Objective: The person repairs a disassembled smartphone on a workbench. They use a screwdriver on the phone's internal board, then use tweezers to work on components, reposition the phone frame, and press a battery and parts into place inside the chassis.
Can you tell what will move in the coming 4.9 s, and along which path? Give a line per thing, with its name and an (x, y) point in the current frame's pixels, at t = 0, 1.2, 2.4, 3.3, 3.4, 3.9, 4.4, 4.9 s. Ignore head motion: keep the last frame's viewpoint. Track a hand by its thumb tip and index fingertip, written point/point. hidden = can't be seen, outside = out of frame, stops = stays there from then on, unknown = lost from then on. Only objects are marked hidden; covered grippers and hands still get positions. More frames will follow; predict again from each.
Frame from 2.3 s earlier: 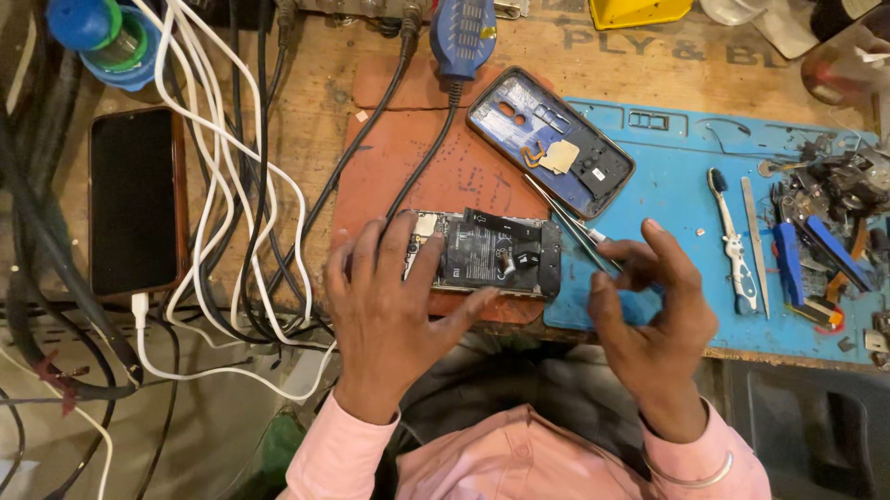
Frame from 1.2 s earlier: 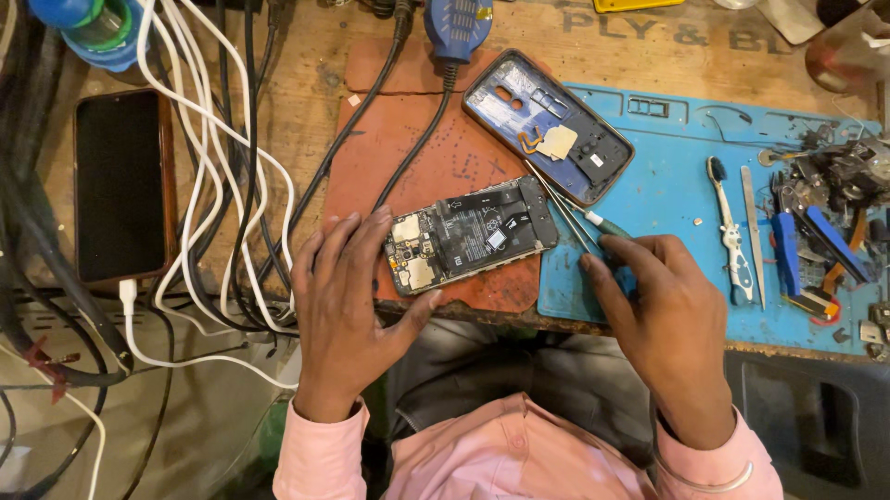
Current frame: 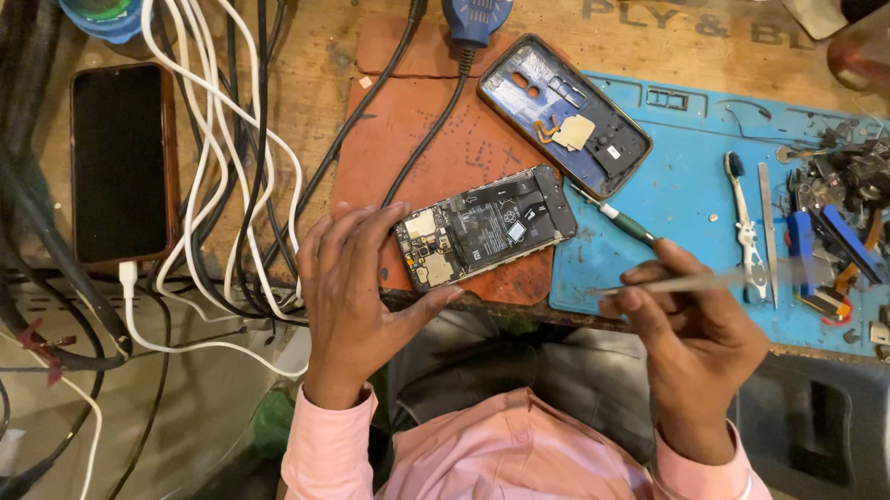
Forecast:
metal tweezers: (695, 282) (528, 340) (481, 304) (501, 329) (497, 329) (542, 270) (692, 308) (690, 205)
phone motherboard: (427, 247) (436, 246) (432, 241) (446, 261) (444, 260) (467, 222) (456, 234) (455, 236)
left hand: (460, 290)/(398, 209) (464, 292)/(400, 201) (455, 283)/(401, 204) (420, 265)/(410, 217) (420, 263)/(414, 224) (431, 223)/(429, 179) (437, 261)/(426, 177) (446, 264)/(440, 195)
right hand: (632, 294)/(658, 252) (478, 317)/(498, 303) (460, 300)/(455, 281) (475, 315)/(480, 316) (471, 310)/(480, 314) (503, 248)/(524, 235) (695, 288)/(690, 249) (659, 247)/(679, 203)

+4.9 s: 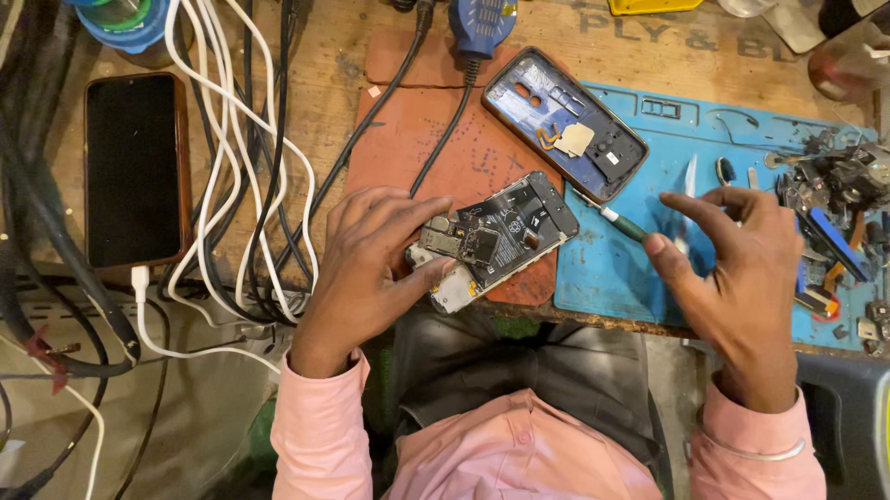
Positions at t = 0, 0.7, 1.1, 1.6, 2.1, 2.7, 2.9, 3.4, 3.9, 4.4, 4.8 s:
metal tweezers: (686, 208) (665, 207) stops
phone motherboard: (459, 240) (461, 235) (462, 235) (459, 236) (460, 244) (447, 280) (451, 272) (451, 264) stops
small metal shield plate: (574, 139) (575, 137) (583, 137) (599, 130) (579, 149) stops
left hand: (450, 268)/(444, 200) (455, 265)/(442, 188) (457, 263)/(445, 189) (455, 263)/(444, 196) (448, 254)/(444, 219) (422, 293)/(424, 264) (421, 303)/(400, 235) (462, 318)/(407, 233) (462, 323)/(418, 237) (465, 317)/(412, 236) (467, 311)/(417, 232)
right hand: (655, 250)/(673, 208) (571, 155)/(586, 118) (582, 142)/(588, 127) (618, 131)/(620, 111) (550, 247)/(561, 228) (482, 316)/(478, 299) (475, 310)/(467, 298) (480, 320)/(465, 296) (482, 320)/(472, 300) (479, 315)/(467, 296) (480, 309)/(474, 288)

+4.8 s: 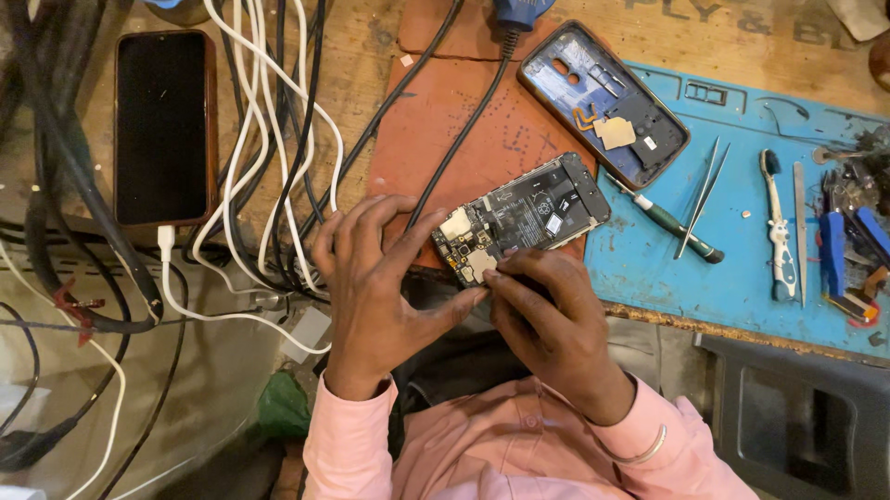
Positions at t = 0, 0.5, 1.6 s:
left hand: (483, 293)/(438, 210) (480, 298)/(442, 214) (480, 300)/(451, 227)

